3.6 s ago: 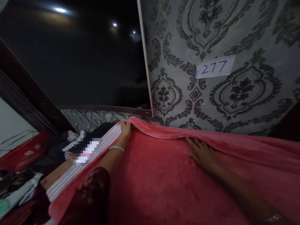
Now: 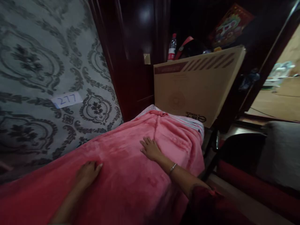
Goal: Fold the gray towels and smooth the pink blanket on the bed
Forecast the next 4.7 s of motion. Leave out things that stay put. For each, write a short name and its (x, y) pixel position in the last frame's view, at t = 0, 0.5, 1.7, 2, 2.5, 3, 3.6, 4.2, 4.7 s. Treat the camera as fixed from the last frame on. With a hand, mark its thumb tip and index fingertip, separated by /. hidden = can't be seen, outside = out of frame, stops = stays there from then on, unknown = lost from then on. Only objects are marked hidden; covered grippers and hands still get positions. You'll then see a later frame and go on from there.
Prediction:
pink plush blanket: (124, 169) (135, 154) (136, 149) (137, 149) (136, 149) (138, 147) (138, 146) (135, 146) (135, 149)
left hand: (101, 163)/(97, 162) (133, 143)/(130, 139) (132, 142)/(130, 138) (132, 142)/(129, 138) (132, 143)/(129, 138) (130, 145)/(129, 139) (130, 146)/(128, 141) (131, 143)/(128, 139) (133, 142)/(130, 138)
right hand: (140, 150)/(139, 142) (190, 129)/(191, 124) (196, 133)/(195, 129) (207, 127)/(207, 125) (204, 126)/(203, 123) (181, 120)/(180, 119) (181, 115)/(181, 115) (199, 121)/(198, 120) (188, 136)/(190, 137)

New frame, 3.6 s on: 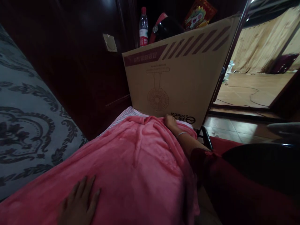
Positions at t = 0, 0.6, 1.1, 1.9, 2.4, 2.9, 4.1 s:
pink plush blanket: (112, 178) (108, 181) (105, 192) (107, 189) (105, 191) (102, 196) (108, 195)
left hand: (94, 192)/(91, 179) (94, 188)/(91, 176) (97, 188)/(93, 176) (96, 187)/(93, 176) (95, 193)/(93, 180) (95, 194)/(94, 181) (99, 199)/(97, 182)
right hand: (166, 119)/(165, 118) (189, 125)/(186, 123) (180, 150)/(183, 151) (191, 133)/(191, 134) (141, 124)/(144, 119) (139, 133)/(140, 135) (131, 119)/(131, 118)

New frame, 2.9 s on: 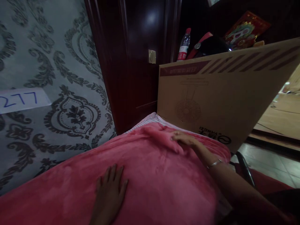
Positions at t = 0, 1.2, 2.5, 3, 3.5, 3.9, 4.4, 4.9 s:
pink plush blanket: (127, 184) (124, 188) (123, 185) (124, 185) (126, 194) (125, 186) (127, 183) (125, 186)
left hand: (123, 181)/(121, 169) (124, 186)/(124, 170) (123, 187)/(124, 171) (124, 187)/(124, 171) (126, 182)/(123, 169) (124, 181)/(123, 169) (125, 182)/(123, 170) (125, 186)/(124, 170)
right hand: (167, 138)/(166, 139) (155, 123)/(154, 121) (149, 126)/(148, 123) (152, 124)/(153, 124) (163, 131)/(162, 132) (169, 182)/(163, 177) (164, 113)/(162, 113) (155, 123)/(154, 119)

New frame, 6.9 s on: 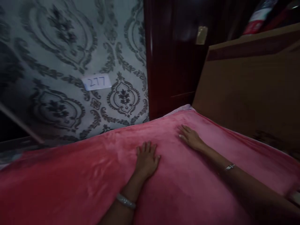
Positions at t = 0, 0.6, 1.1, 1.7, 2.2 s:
pink plush blanket: (150, 172) (133, 178) (133, 171) (142, 159) (140, 156)
left hand: (159, 155)/(156, 144) (124, 145)/(120, 139) (94, 143)/(89, 143) (94, 140)/(88, 141) (96, 139)/(91, 139)
right hand: (181, 136)/(179, 128) (174, 142)/(172, 133) (173, 140)/(172, 133) (168, 121)/(168, 117) (157, 124)/(156, 118)

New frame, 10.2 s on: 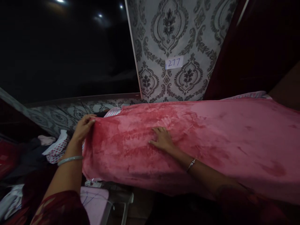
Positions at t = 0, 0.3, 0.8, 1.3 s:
left hand: (95, 120)/(96, 120) (94, 120)/(95, 119) (98, 123)/(98, 123) (106, 129)/(105, 131)
right hand: (150, 141)/(152, 129) (149, 140)/(151, 133) (154, 133)/(154, 135) (157, 134)/(155, 137)

